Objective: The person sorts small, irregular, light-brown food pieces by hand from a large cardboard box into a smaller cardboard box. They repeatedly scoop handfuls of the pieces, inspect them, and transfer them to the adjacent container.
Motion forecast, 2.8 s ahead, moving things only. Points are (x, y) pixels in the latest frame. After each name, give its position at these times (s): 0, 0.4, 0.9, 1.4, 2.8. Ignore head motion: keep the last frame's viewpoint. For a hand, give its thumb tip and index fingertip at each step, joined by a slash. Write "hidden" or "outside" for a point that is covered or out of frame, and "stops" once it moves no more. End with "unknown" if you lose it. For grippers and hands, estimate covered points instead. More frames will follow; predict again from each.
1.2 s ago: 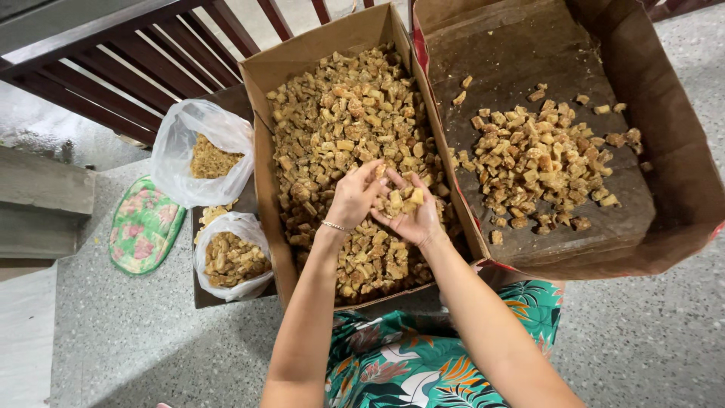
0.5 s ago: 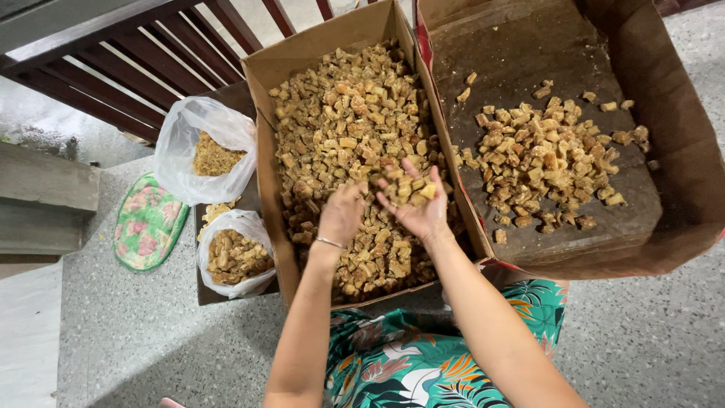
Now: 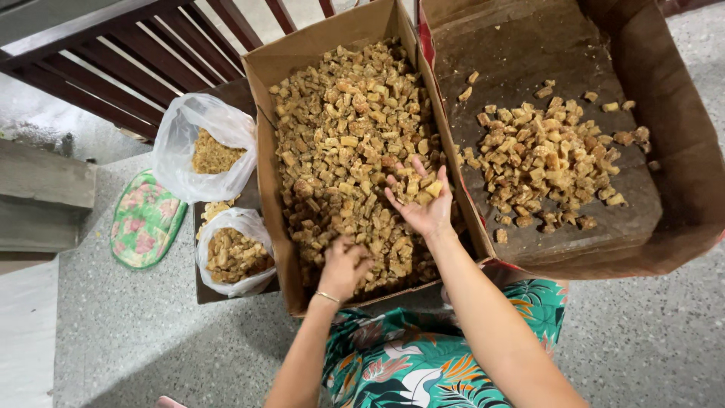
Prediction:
handful of light-brown food pieces: (416, 187) (413, 188) (417, 191) (408, 195) (555, 158)
left hand: (372, 260)/(365, 249) (381, 223)/(382, 200) (400, 194)/(403, 176) (387, 163)/(394, 152) (423, 246)/(419, 220)
right hand: (444, 166)/(415, 155) (447, 168)/(409, 158) (447, 167)/(410, 159) (426, 166)/(401, 171) (602, 124)/(622, 124)

